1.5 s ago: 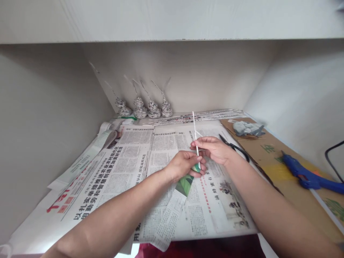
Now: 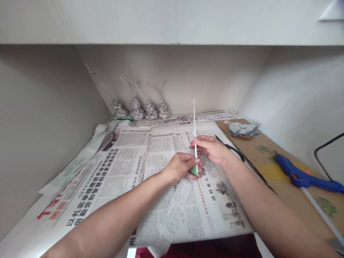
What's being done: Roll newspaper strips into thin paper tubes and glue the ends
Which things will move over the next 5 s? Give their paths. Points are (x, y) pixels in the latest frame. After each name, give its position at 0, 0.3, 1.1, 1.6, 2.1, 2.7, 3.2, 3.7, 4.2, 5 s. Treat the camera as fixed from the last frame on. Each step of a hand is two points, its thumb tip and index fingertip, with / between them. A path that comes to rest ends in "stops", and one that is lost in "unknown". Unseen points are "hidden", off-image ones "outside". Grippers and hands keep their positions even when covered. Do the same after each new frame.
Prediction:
rolled newspaper tube: (196, 145) (197, 147) (195, 143) (192, 143) (194, 146) (196, 142) (202, 140) (208, 146) (216, 155) (206, 149)
short thin white stick: hidden hidden hidden (204, 142) (204, 142) (204, 142) (204, 142) (150, 158) (153, 153) (208, 139)
left hand: (201, 159)/(203, 165) (202, 160)/(204, 167) (202, 160)/(204, 166) (201, 158)/(203, 163) (201, 159)/(204, 165) (203, 162)/(203, 167) (207, 165)/(214, 171) unknown
right hand: (195, 139)/(193, 143) (195, 138)/(193, 143) (194, 141)/(193, 146) (236, 127)/(239, 126) (226, 126)/(235, 121) (194, 143)/(192, 146) (196, 138)/(192, 144) (153, 161)/(154, 158) (161, 149)/(160, 148) (213, 133)/(212, 129)

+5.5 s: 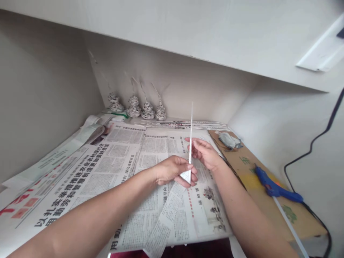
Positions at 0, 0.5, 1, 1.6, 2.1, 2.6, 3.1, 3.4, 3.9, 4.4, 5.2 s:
rolled newspaper tube: (190, 149) (195, 149) (196, 146) (194, 146) (197, 146) (196, 143) (198, 142) (198, 138) (197, 138) (200, 136) (199, 136)
left hand: (196, 166)/(198, 174) (199, 172)/(200, 177) (200, 173)/(200, 178) (200, 171)/(200, 177) (200, 173)/(200, 177) (200, 174)/(200, 178) stops
right hand: (195, 141)/(188, 141) (196, 144)/(190, 146) stops

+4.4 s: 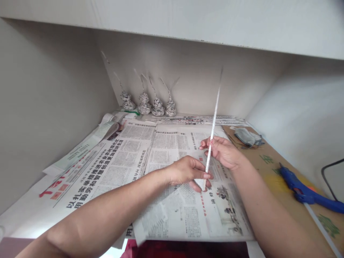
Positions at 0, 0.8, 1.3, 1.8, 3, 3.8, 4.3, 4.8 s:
rolled newspaper tube: (213, 131) (212, 131) (217, 127) (217, 125) (222, 120) (222, 120) (224, 119) (228, 122)
left hand: (213, 176)/(214, 178) (213, 174)/(214, 176) (212, 174)/(212, 175) (211, 172)/(211, 172) (211, 175)/(210, 173) (210, 174)/(210, 172) (209, 174)/(209, 170) (203, 170)/(205, 164)

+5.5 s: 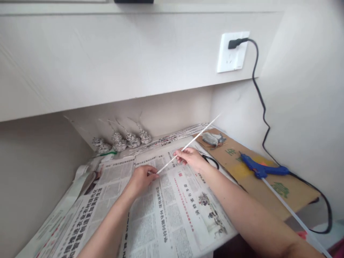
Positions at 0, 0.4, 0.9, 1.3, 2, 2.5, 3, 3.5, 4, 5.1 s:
rolled newspaper tube: (189, 144) (179, 153) (171, 157) (176, 173) (155, 222) (152, 220) (152, 224) (143, 223) (141, 218) (154, 231)
left hand: (158, 175)/(157, 176) (131, 175)/(129, 173) (112, 165)/(111, 164) (98, 166)/(98, 169) (98, 169)/(98, 170) (100, 168)/(101, 168) (98, 168)/(99, 168) (97, 167)/(98, 168) (96, 167)/(97, 168) (93, 169)/(94, 170)
right hand: (176, 151)/(175, 155) (180, 148)/(177, 152) (174, 155)/(171, 156) (158, 203)/(153, 215) (158, 227)/(156, 245) (153, 222)/(154, 239) (157, 228)/(162, 250) (147, 226)/(152, 246) (142, 221)/(146, 238) (168, 233)/outside

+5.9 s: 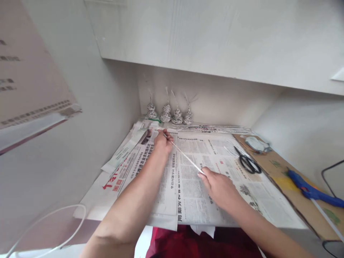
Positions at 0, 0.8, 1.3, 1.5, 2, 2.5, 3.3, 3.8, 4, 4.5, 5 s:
rolled newspaper tube: (199, 170) (199, 173) (200, 174) (200, 170) (201, 177) (203, 181) (206, 173) (207, 186) (210, 192) (215, 193) (189, 155)
left hand: (161, 130)/(165, 130) (165, 129)/(170, 131) (168, 129)/(172, 131) (166, 129)/(171, 132) (166, 129)/(171, 132) (167, 128)/(171, 132) (167, 130)/(172, 133) (170, 130)/(175, 135) stops
right hand: (200, 175)/(203, 181) (202, 174)/(202, 186) (202, 172)/(203, 185) (201, 174)/(204, 181) (198, 171)/(200, 181) (197, 168)/(199, 178) (191, 162)/(192, 166) (190, 156)/(191, 165) (190, 157)/(189, 167) (190, 155)/(190, 164) (188, 156)/(189, 159)

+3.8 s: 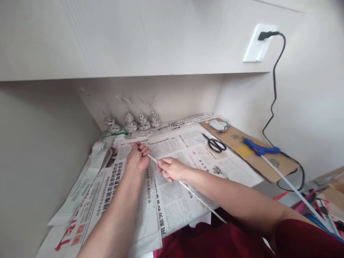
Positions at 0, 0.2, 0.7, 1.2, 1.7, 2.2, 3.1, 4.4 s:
rolled newspaper tube: (183, 183) (186, 188) (191, 187) (159, 160) (158, 160) (189, 188) (185, 186) (189, 175)
left hand: (133, 141)/(139, 144) (133, 141)/(139, 144) (134, 140)/(140, 143) (132, 140)/(139, 142) (131, 140)/(139, 142) (132, 140)/(139, 142) (131, 141)/(137, 144) (122, 143)/(130, 145)
right hand: (158, 161)/(162, 170) (158, 162)/(161, 172) (159, 160)/(161, 169) (156, 162)/(159, 164) (156, 160)/(160, 166) (157, 159)/(159, 169) (157, 157)/(157, 170) (204, 185)/(208, 193)

